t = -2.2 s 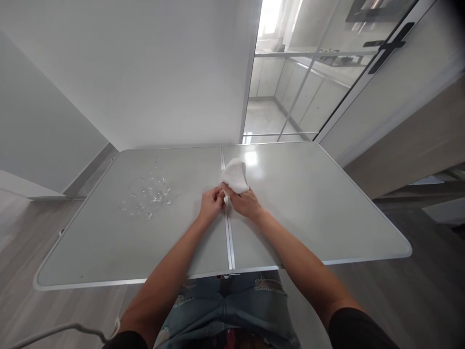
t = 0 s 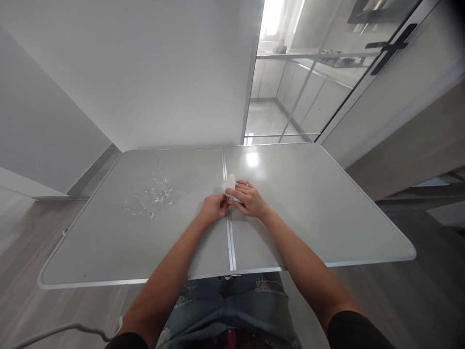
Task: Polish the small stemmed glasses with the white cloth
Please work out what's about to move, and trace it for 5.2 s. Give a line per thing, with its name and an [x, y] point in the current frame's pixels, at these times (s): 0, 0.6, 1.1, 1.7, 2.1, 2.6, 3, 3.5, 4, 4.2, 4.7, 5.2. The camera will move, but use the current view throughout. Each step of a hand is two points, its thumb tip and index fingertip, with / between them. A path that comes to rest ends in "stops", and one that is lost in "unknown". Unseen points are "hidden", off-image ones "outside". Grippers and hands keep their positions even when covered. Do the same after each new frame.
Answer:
white cloth: [230, 184] [237, 189] [233, 192] [230, 195] [238, 193] [233, 190] [229, 187] [231, 193] [229, 201] [231, 193] [229, 202] [230, 202]
small clear stemmed glass: [235, 190] [236, 190] [230, 185] [232, 186] [233, 186] [235, 187] [226, 190] [225, 191] [220, 189] stops
left hand: [228, 202]/[227, 207] [232, 198]/[226, 206] [230, 195]/[229, 200] [224, 205]/[225, 206] [234, 208]/[231, 209] [230, 194]/[229, 200] [227, 191]/[227, 196] [226, 193]/[223, 195] [217, 194]/[220, 182] [220, 193]/[216, 181] [217, 194]/[220, 181] [216, 193]/[218, 181]
right hand: [232, 201]/[225, 196] [252, 177]/[234, 181] unknown

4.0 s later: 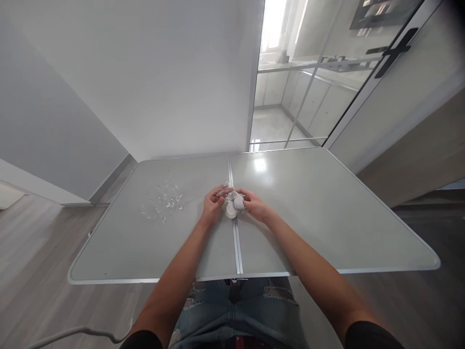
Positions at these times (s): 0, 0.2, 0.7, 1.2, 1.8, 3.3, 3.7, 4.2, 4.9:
right hand: [236, 202]/[232, 197] [236, 202]/[234, 192] [235, 201]/[233, 203] [236, 199]/[230, 202] [238, 197]/[233, 201] [236, 202]/[234, 196] [237, 202]/[234, 202] stops

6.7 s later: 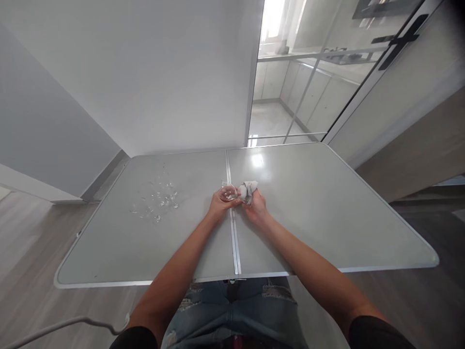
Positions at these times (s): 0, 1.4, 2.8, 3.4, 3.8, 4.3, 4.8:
white cloth: [247, 191] [234, 195] stops
small clear stemmed glass: [230, 195] [213, 195] [213, 193] [211, 192] [212, 192] [213, 192] [216, 190]
left hand: [241, 202]/[237, 192] [227, 191]/[222, 189] [227, 190]/[222, 190] [226, 190]/[221, 189] [227, 191]/[222, 190] [229, 193]/[224, 191] [230, 193]/[226, 191]
right hand: [253, 180]/[248, 189] [238, 194]/[243, 190] [240, 197]/[248, 193] [236, 199]/[244, 196] [236, 199]/[242, 197] [236, 198]/[241, 198] [233, 201]/[236, 199]

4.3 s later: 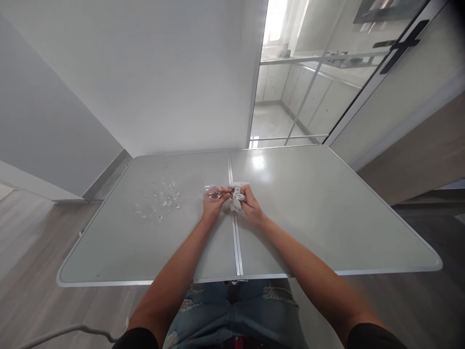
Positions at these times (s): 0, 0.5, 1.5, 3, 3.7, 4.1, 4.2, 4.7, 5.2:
white cloth: [237, 198] [237, 195] [237, 194] [238, 196] [261, 191] [247, 196] [238, 201] [247, 203] [242, 201]
small clear stemmed glass: [214, 193] [218, 190] [219, 188] [233, 199] [241, 194] [239, 201] [239, 201] [237, 200] [234, 196]
left hand: [231, 194]/[226, 192] [231, 194]/[227, 191] [232, 191]/[230, 189] [239, 206]/[237, 192] [242, 208]/[239, 192] [244, 211]/[236, 206] [239, 208]/[234, 208] [238, 203]/[235, 198] [237, 197]/[237, 187]
right hand: [238, 198]/[242, 198] [234, 201]/[238, 200] [235, 200]/[237, 201] [238, 202]/[237, 199] [267, 177]/[264, 183] [241, 196]/[242, 195] [238, 205]/[237, 206] [245, 208]/[248, 207] [234, 201]/[231, 197]

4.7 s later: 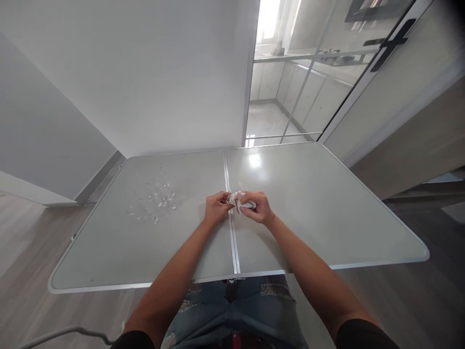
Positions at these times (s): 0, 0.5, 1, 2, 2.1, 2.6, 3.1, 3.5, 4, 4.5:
white cloth: [243, 202] [239, 199] [260, 184] [257, 186] [257, 186] [257, 187] [275, 193] [240, 200] [238, 211] [222, 216]
small clear stemmed glass: [233, 199] [230, 195] [256, 177] [253, 179] stops
small clear stemmed glass: [168, 200] [168, 200] [168, 200] [168, 200] [168, 200] [169, 200] [188, 194] [227, 208] [219, 207] [196, 192]
left hand: [235, 202]/[232, 197] [234, 196]/[234, 186] [237, 197]/[235, 200] [212, 204]/[213, 208] [198, 213]/[198, 211] [186, 209]/[169, 202] [200, 200]/[195, 205] [243, 210]/[237, 201] [231, 204]/[229, 205] [208, 197]/[206, 197]
right hand: [242, 206]/[244, 206] [230, 200]/[228, 196] [252, 182]/[252, 181] [248, 185]/[253, 181] [248, 186]/[253, 182] [248, 186]/[253, 185] [271, 177]/[270, 186] [245, 205]/[245, 194] [243, 200]/[236, 194] [239, 208]/[232, 202]

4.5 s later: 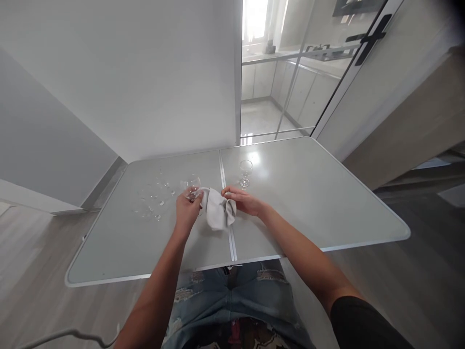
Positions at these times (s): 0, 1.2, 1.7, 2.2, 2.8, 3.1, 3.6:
white cloth: [217, 208] [229, 215] [221, 191] [223, 199] [223, 204] [227, 209] [228, 209]
small clear stemmed glass: [193, 189] [205, 199] [212, 200] [219, 199] [220, 203] [221, 202] [223, 207]
left hand: [204, 192]/[202, 192] [216, 203]/[212, 203] [208, 208]/[207, 200] [214, 202]/[214, 193] [214, 207]/[210, 207] [216, 207]/[212, 205] [217, 211]/[212, 210]
right hand: [232, 200]/[225, 196] [225, 198]/[220, 198] [225, 193]/[227, 192] [224, 206]/[226, 194] [230, 210]/[229, 202] [233, 208]/[236, 200] [237, 217]/[238, 214]

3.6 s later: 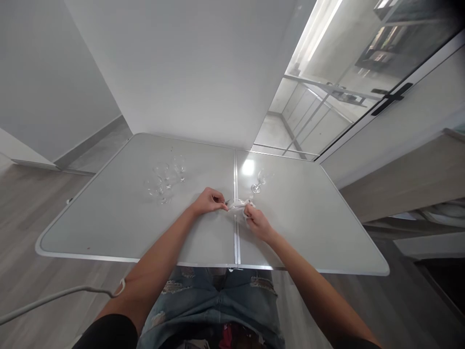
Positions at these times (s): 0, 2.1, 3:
white cloth: [240, 209] [238, 198] [250, 202]
right hand: [249, 220]/[251, 218] [245, 207]/[241, 186] [255, 211]/[257, 187]

